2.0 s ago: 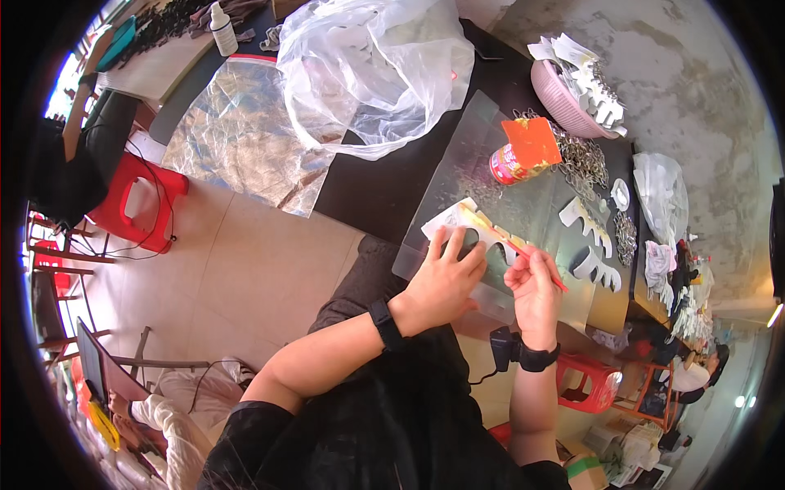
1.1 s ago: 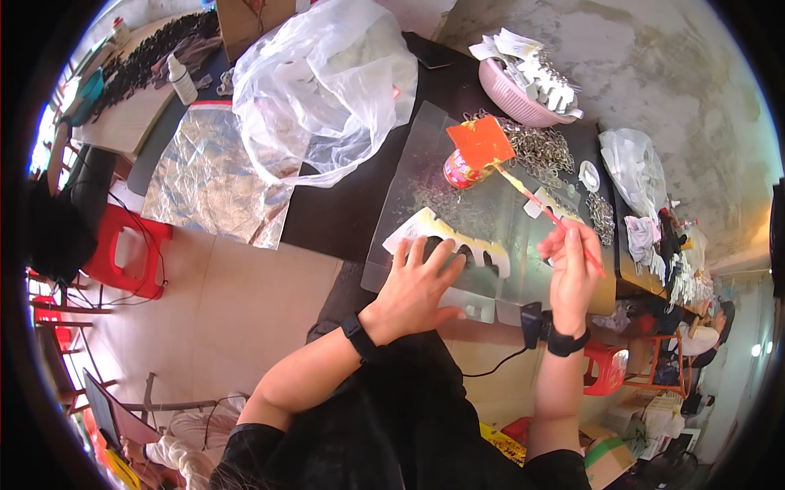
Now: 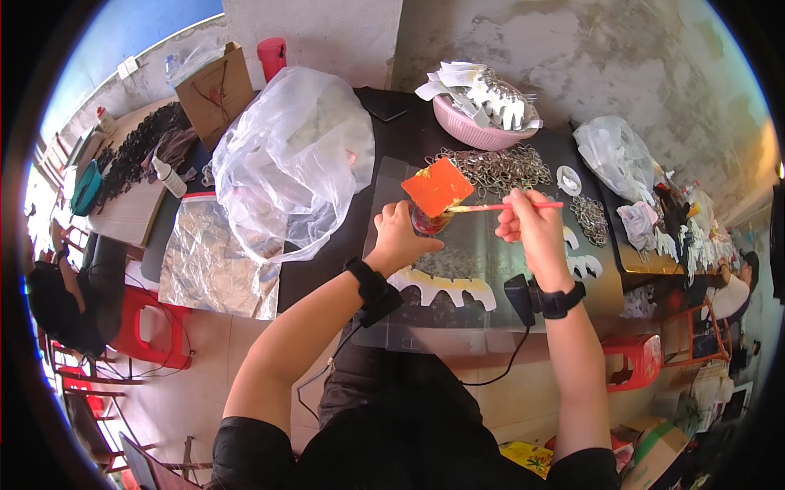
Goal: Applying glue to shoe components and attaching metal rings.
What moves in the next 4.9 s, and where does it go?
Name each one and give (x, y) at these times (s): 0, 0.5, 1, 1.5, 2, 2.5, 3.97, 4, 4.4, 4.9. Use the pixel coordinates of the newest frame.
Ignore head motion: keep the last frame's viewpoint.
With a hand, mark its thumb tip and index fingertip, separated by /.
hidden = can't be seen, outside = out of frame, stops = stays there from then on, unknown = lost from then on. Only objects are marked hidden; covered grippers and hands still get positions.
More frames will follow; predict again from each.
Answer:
red-handled glue brush: (500, 207) (513, 219) (506, 217) (458, 282) (451, 289) (457, 292) (456, 298) (457, 301) (469, 300) (456, 299)
left hand: (438, 248)/(406, 206) (399, 259)/(381, 218) (409, 340)/(406, 306) (428, 350)/(420, 309) (437, 352)/(429, 307) stops
right hand: (515, 189)/(505, 202) (543, 206)/(528, 217) (543, 220)/(527, 223) (472, 279)/(464, 281) (458, 289)/(453, 289) (462, 291)/(460, 290) (464, 300)/(460, 301) (463, 302)/(459, 303) (472, 302)/(467, 302) (459, 303)/(454, 298)

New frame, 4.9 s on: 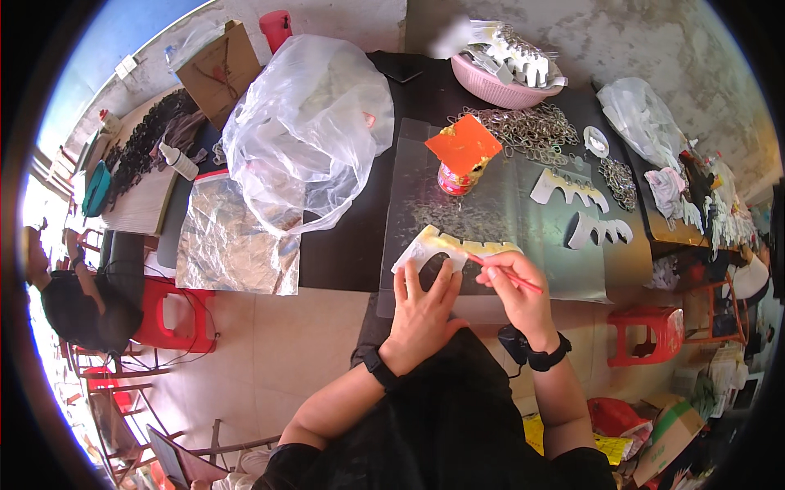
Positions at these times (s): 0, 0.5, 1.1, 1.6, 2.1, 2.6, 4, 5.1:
red-handled glue brush: (487, 265) (469, 269) (482, 265) (486, 268) (486, 271) (502, 263) (489, 263) (524, 171)
right hand: (490, 270)/(485, 264) (483, 277)/(479, 270) (493, 271)/(488, 265) (494, 277)/(489, 271) (497, 279)/(492, 272) (521, 262)/(510, 261) (500, 287)/(494, 279) (528, 160)/(517, 165)

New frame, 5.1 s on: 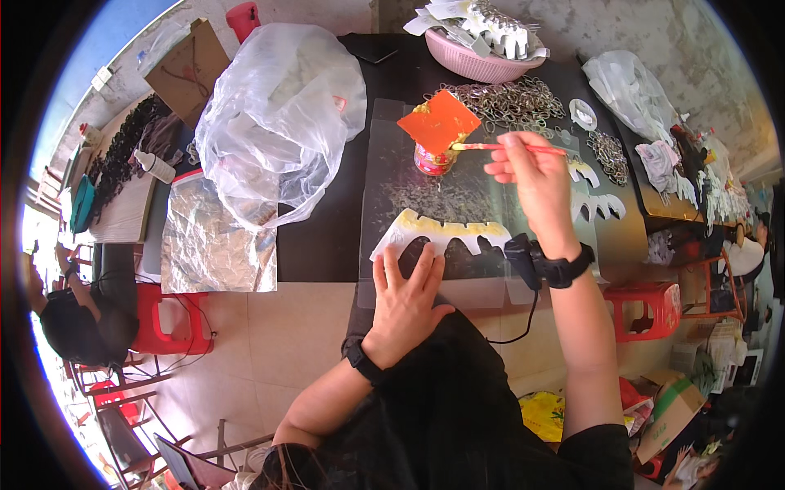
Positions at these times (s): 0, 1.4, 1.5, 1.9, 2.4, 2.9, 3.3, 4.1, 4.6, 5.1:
oval metal ring: hidden hidden hidden hidden hidden (616, 183) (529, 251) (425, 225) stops
left hand: (446, 308)/(439, 259) (435, 307)/(423, 268) (436, 306)/(426, 266) (425, 310)/(418, 268) (430, 318)/(419, 275) (423, 316)/(416, 272) (453, 311)/(447, 263) (450, 295)/(426, 250) (447, 293)/(428, 250) (449, 291)/(432, 236)
right hand: (509, 135)/(498, 141) (494, 252)/(500, 252) (497, 250)/(502, 250) (593, 226)/(586, 225) (593, 161)/(598, 158) (616, 181)/(618, 181) (537, 240)/(532, 238) (427, 213)/(429, 211) stops

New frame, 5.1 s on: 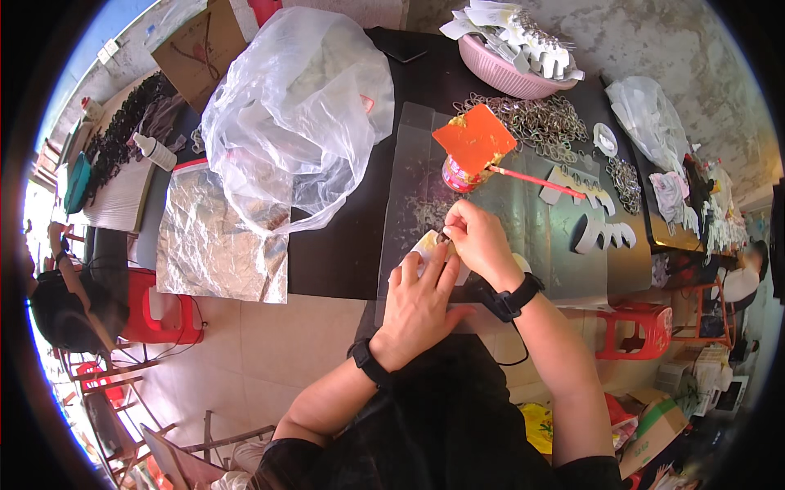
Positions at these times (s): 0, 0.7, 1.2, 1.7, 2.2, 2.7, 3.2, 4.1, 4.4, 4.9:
right hand: (446, 226)/(451, 224) (453, 230)/(451, 224) (452, 231)/(450, 224) (454, 230)/(448, 222) (452, 229)/(447, 225) (452, 230)/(447, 226) (453, 231)/(446, 226) (455, 242)/(452, 237) (453, 242)/(449, 235) (452, 233)/(448, 229)

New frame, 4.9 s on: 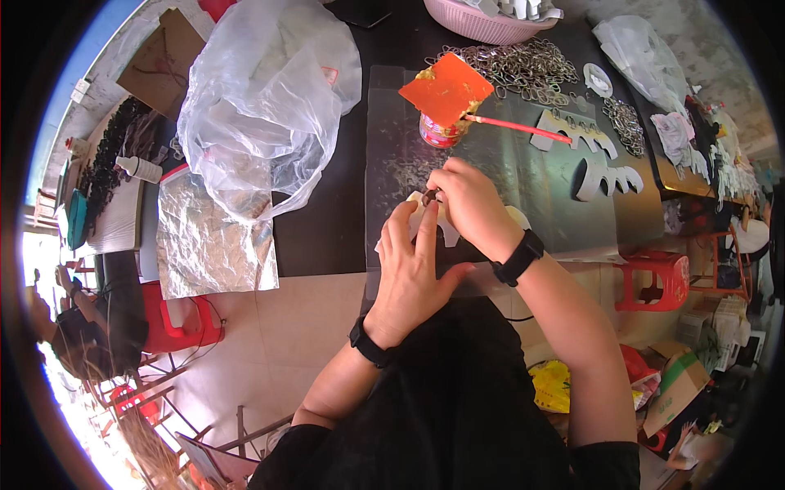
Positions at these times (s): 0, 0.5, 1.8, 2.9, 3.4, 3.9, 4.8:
left hand: (463, 266)/(431, 203) (457, 274)/(439, 234) (469, 300)/(465, 263) (478, 285)/(474, 249) (479, 286)/(474, 247) (481, 283)/(471, 237) (459, 282)/(451, 234)
right hand: (441, 191)/(436, 188) (489, 195)/(479, 189) (617, 127)/(611, 118) (468, 200)/(469, 196) (460, 195)/(465, 190) (459, 199)/(462, 193) (450, 211)/(450, 209)

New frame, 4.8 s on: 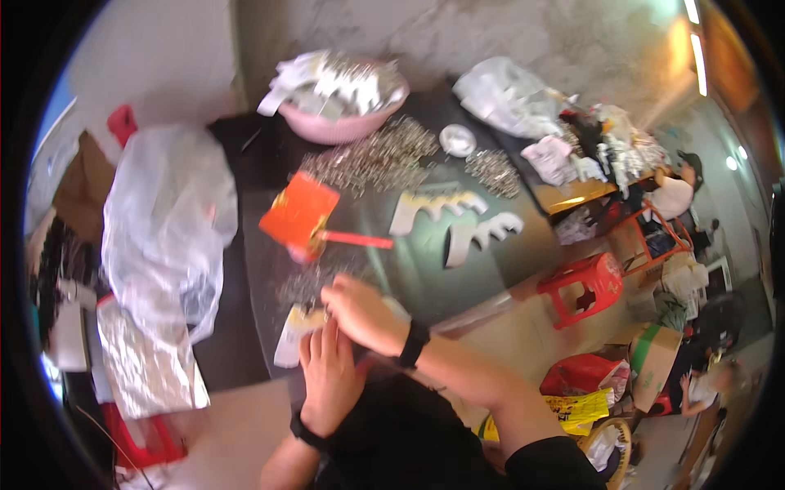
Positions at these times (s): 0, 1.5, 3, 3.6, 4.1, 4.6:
oval metal ring: hidden hidden hidden (518, 183) (460, 171) (452, 195)
left hand: (364, 362)/(342, 324) (382, 348)/(355, 312) (406, 426)/(403, 400) outside outside/(561, 459) (365, 424)/(373, 394)
right hand: (339, 304)/(338, 302) (352, 291)/(345, 289) (455, 294)/(451, 293) (522, 186)/(519, 180) (463, 176)/(461, 169) (392, 153)/(390, 143)

